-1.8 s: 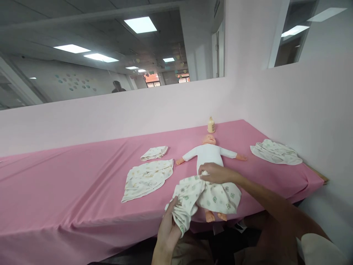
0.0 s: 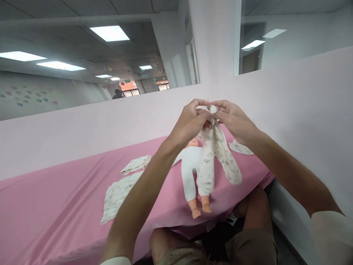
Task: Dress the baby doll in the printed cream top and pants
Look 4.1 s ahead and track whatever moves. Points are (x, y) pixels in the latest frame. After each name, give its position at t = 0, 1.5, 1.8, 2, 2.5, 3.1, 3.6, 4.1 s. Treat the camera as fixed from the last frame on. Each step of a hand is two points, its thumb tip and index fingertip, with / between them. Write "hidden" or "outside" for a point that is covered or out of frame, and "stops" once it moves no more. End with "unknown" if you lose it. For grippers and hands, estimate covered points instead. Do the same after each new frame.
printed cream baby pants: (213, 149) (206, 165) (218, 145) (225, 135) (225, 135) (225, 135) hidden hidden
printed cream long-sleeved baby top: (240, 148) (240, 148) (240, 148) (240, 148) (238, 132) (204, 173) (211, 180) (217, 182)
left hand: (212, 115)/(213, 108) (199, 163)/(197, 166) (193, 171)/(193, 176) unknown
right hand: (209, 117)/(208, 107) (212, 156)/(213, 158) unknown

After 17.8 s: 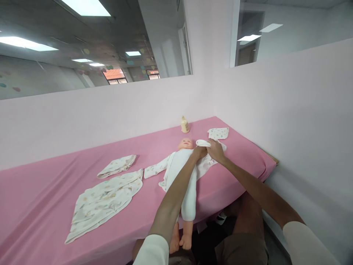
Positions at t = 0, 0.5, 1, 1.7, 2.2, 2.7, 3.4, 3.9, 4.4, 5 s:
printed cream long-sleeved baby top: (203, 160) (205, 159) (195, 161) (196, 159) (188, 169) (188, 169) (186, 170) stops
left hand: (210, 149)/(209, 149) (205, 157)/(204, 153) unknown
right hand: (211, 146)/(207, 143) (212, 163)/(213, 165) (200, 163)/(203, 166) (197, 170)/(196, 171) (194, 156)/(197, 158) (189, 148)/(188, 150) (184, 148)/(183, 151) (183, 150)/(181, 152) unknown

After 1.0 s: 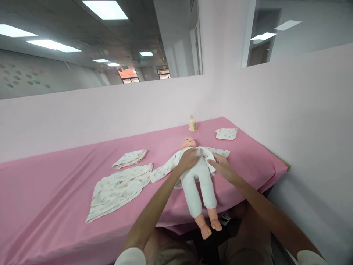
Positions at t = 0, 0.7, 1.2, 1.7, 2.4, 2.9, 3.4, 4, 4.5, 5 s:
printed cream long-sleeved baby top: (203, 158) (203, 157) (195, 166) (195, 166) (193, 167) (193, 169) (191, 169) (191, 169) (191, 168) (188, 169)
right hand: (208, 161)/(210, 164) (204, 167)/(203, 168) (201, 153)/(204, 156) (196, 146)/(195, 148) (192, 146)/(190, 148) (191, 147)/(189, 150) unknown

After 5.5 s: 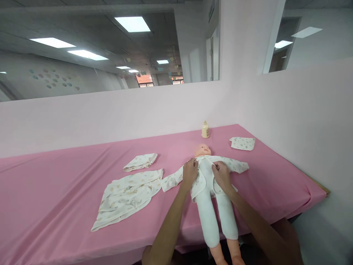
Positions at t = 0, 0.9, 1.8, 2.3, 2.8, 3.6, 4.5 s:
printed cream long-sleeved baby top: (203, 178) (205, 174) (204, 177) (204, 177) (207, 167) stops
left hand: (196, 161)/(198, 163) (202, 162)/(203, 160) (203, 165)/(207, 168) (203, 163)/(204, 168) (201, 175)/(200, 169) (205, 181)/(203, 177) (204, 177)/(207, 174)
right hand: (214, 166)/(211, 167) (210, 162)/(206, 162) (208, 169)/(201, 165) (207, 170)/(205, 162) (216, 176)/(212, 171) (219, 177)/(214, 174) (218, 174)/(215, 176)

